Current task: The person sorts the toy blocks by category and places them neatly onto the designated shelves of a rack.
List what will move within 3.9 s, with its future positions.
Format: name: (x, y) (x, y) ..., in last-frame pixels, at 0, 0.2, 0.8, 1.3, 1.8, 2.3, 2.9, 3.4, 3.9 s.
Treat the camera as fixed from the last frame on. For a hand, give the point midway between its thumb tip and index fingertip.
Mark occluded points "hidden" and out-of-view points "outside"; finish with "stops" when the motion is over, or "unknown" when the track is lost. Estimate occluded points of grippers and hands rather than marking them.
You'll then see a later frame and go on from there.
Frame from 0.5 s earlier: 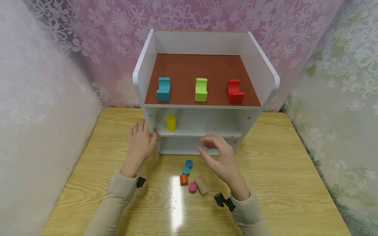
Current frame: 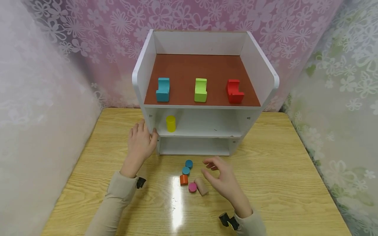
tall natural wood cylinder block: (201, 187) (201, 187) (200, 185) (201, 185) (202, 185) (201, 182) (204, 171) (210, 157) (216, 140)
right hand: (206, 167) (206, 173) (204, 183) (203, 184) (203, 185) (205, 182) (208, 171) (213, 158) (219, 141)

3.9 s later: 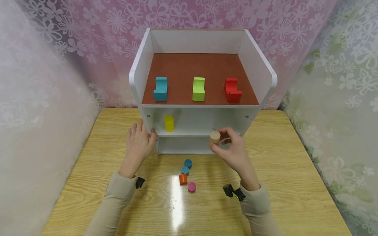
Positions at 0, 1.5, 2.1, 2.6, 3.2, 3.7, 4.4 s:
tall natural wood cylinder block: (214, 139) (216, 122) stops
right hand: (218, 140) (219, 122) (220, 120) (218, 136) (203, 155) (196, 159) (192, 163)

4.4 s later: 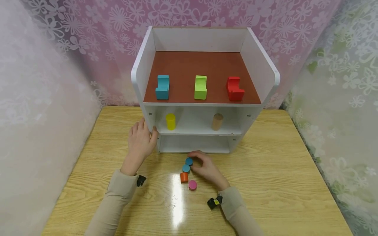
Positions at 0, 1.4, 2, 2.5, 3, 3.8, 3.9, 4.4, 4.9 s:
short blue cylinder block: (189, 161) (186, 156) (177, 147) (173, 145) stops
right hand: (193, 161) (189, 156) (180, 147) (175, 146) (176, 145) (179, 140) (181, 142) (185, 156) (189, 169)

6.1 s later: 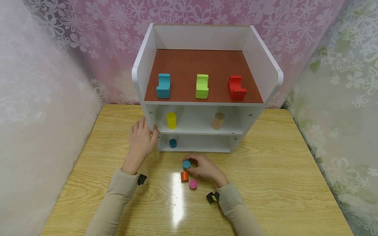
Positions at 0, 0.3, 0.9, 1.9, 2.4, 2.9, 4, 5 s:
short teal cylinder block: (187, 165) (186, 159) (186, 145) stops
right hand: (189, 165) (189, 159) (189, 146) (192, 144) (190, 139) (194, 146) (198, 180) (197, 185)

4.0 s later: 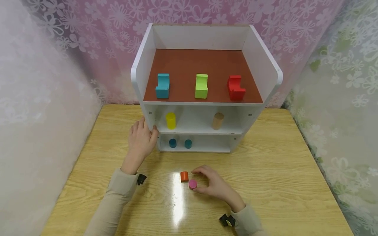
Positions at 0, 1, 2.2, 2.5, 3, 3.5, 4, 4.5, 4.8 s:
short pink cylinder block: (193, 184) (193, 184) (197, 178) (200, 169) (205, 150) (205, 143) stops
right hand: (197, 180) (196, 185) (199, 178) (203, 170) (208, 152) (209, 144) stops

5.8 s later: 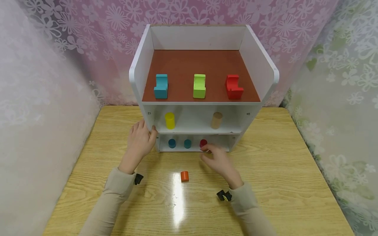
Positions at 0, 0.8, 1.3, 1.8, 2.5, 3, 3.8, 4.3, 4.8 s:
short orange cylinder block: (185, 176) (184, 176) (183, 174) (185, 175) (190, 171) (202, 160) (215, 146) (217, 144) (218, 144)
right hand: (204, 153) (187, 172) (186, 174) (188, 175) (193, 172) (204, 161) (219, 147) stops

